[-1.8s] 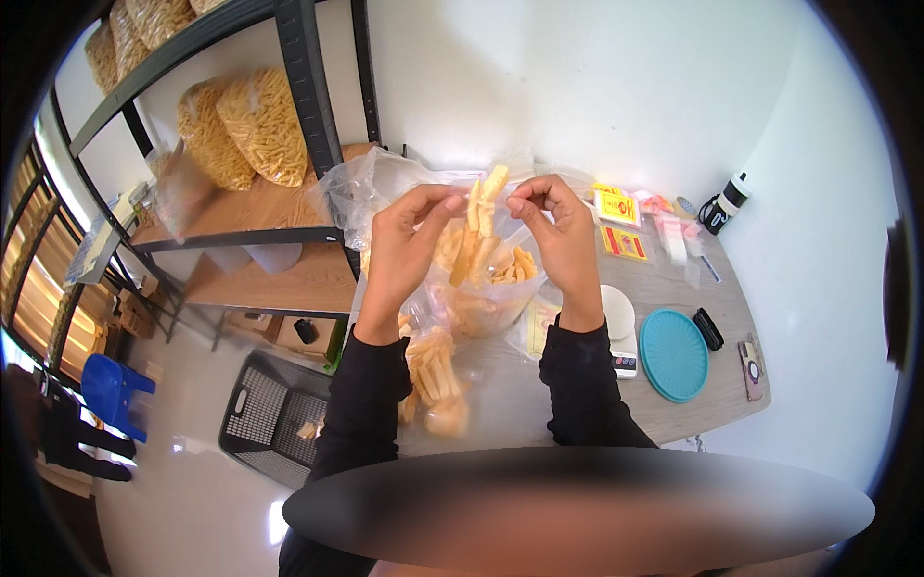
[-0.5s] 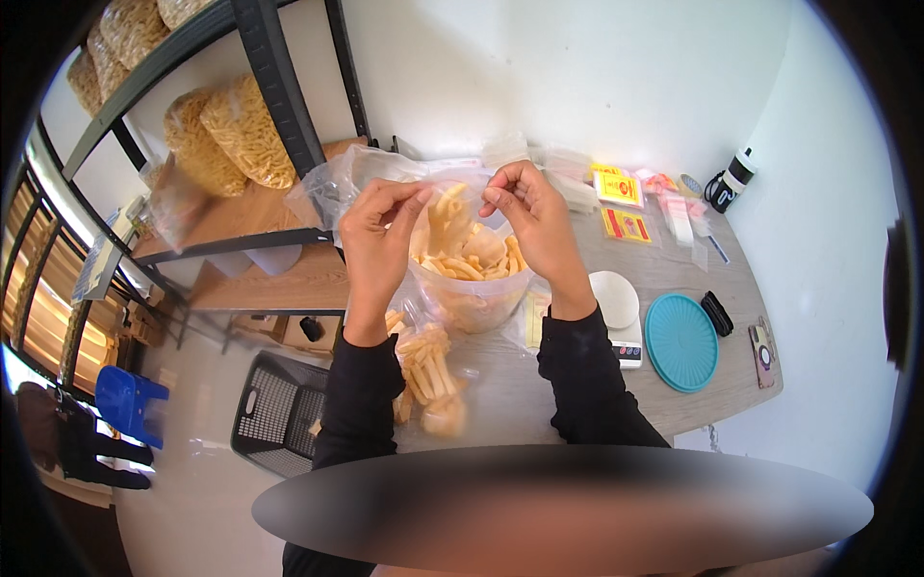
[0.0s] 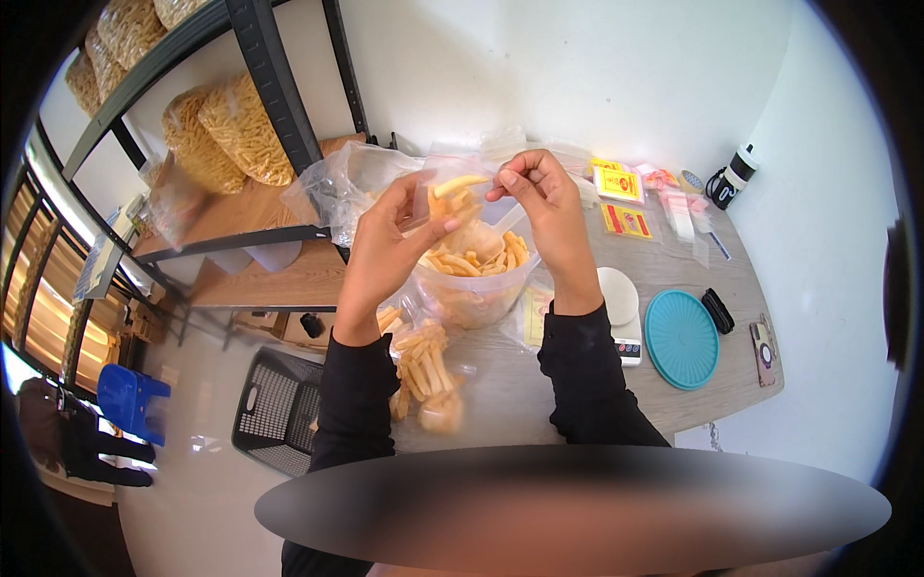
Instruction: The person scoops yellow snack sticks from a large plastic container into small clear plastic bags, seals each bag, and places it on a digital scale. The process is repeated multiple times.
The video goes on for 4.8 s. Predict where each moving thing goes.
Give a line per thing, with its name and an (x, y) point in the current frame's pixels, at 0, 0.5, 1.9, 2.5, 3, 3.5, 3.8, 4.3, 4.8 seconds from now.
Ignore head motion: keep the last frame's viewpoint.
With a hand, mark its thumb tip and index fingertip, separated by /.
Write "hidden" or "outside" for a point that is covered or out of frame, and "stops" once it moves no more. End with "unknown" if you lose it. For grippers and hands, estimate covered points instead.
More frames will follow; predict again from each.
small clear zip bag of snack sticks: (452, 213) (453, 214) (455, 228) (460, 222) (403, 203) (395, 216) (407, 218) (431, 229) (445, 231)
yellow snack stick: (458, 185) (462, 201) (494, 187) (478, 217) hidden hidden hidden hidden hidden
long curved yellow snack stick: hidden hidden hidden hidden hidden hidden (501, 151) (466, 174) (443, 201)
left hand: (447, 210)/(435, 180) (445, 234)/(435, 233) (456, 233)/(448, 221) (454, 227)/(447, 202) (393, 202)/(387, 188) (385, 213)/(382, 196) (397, 212)/(394, 195) (422, 221)/(417, 204) (436, 227)/(430, 209)
right hand: (502, 175)/(505, 172) (514, 184)/(502, 187) (511, 189)/(514, 174) (497, 206)/(490, 201) (474, 195)/(468, 191) (455, 233)/(451, 221) (516, 149)/(521, 133) (494, 180)/(503, 160) (482, 199)/(482, 183)

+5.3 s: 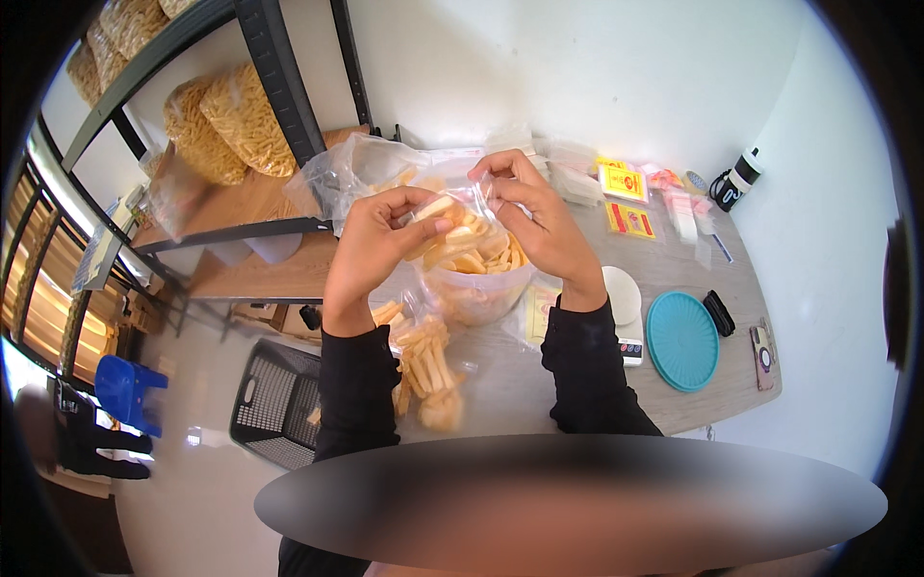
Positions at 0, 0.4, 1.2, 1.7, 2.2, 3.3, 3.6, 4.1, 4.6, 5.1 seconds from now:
small clear zip bag of snack sticks: (455, 226) (397, 208) (396, 204) (431, 222) (451, 229) (459, 229) (457, 224) (454, 234) (459, 224) (451, 229)
long curved yellow snack stick: (435, 208) (373, 189) (378, 188) (415, 199) (433, 205) (444, 208) (439, 200) hidden hidden hidden
curved yellow snack stick: hidden hidden hidden (492, 188) (473, 204) (485, 191) (478, 183) (472, 203) (463, 205) (448, 212)
left hand: (446, 220)/(440, 203) (387, 196)/(379, 182) (390, 197)/(383, 186) (424, 209)/(418, 196) (444, 223)/(436, 206) (446, 229)/(443, 201) (444, 222)/(442, 200) (439, 199)/(443, 217) (440, 192)/(443, 215) (438, 193)/(447, 197)
right hand: (496, 205)/(478, 199) (486, 211)/(479, 205) (488, 232)/(489, 221) (512, 196)/(504, 178) (504, 205)/(503, 196) (515, 194)/(516, 185) (511, 189)/(513, 179) (511, 206)/(510, 194) (519, 187)/(507, 185) (491, 215)/(485, 203)

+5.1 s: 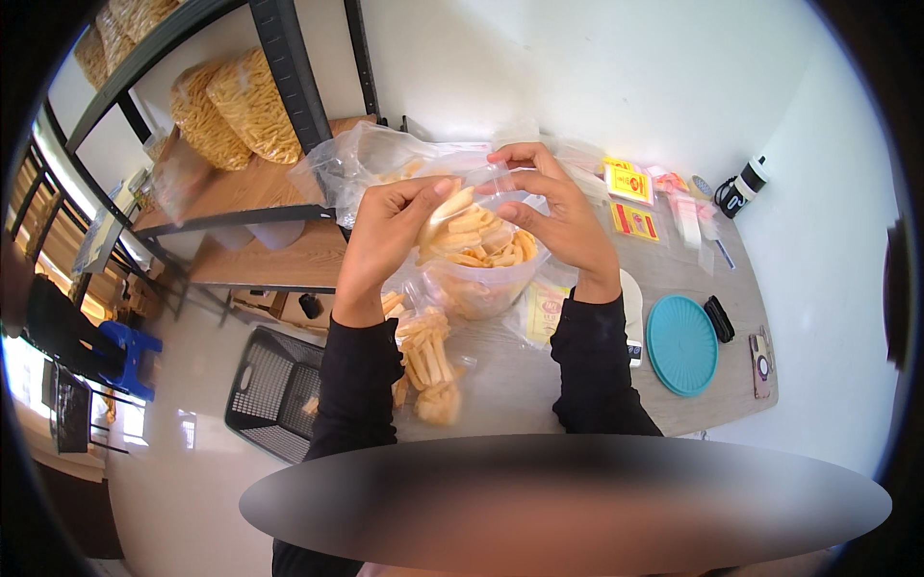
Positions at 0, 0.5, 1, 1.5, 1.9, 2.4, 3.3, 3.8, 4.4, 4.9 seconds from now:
small clear zip bag of snack sticks: (456, 221) (463, 219) (393, 193) (402, 196) (435, 216) (455, 212) (459, 241) (452, 241) (448, 239) (458, 246)
short yellow snack stick: hidden hidden hidden (465, 205) (495, 185) (479, 187) (456, 215) hidden hidden hidden
left hand: (444, 185)/(453, 189) (451, 235)/(448, 190) (394, 196)/(389, 164) (407, 204)/(397, 167) (446, 231)/(437, 191) (458, 222)/(453, 188) (462, 226)/(467, 204) (451, 210)/(455, 208) (442, 202)/(440, 195) (458, 207)/(456, 204)
right hand: (497, 208)/(491, 197) (486, 207)/(477, 191) (458, 236)/(442, 228) (482, 207)/(476, 192) (511, 196)/(521, 180) (498, 198)/(507, 184) (498, 221)/(485, 210) (483, 214)/(485, 197) (483, 215)/(489, 210) (482, 213)/(488, 208)

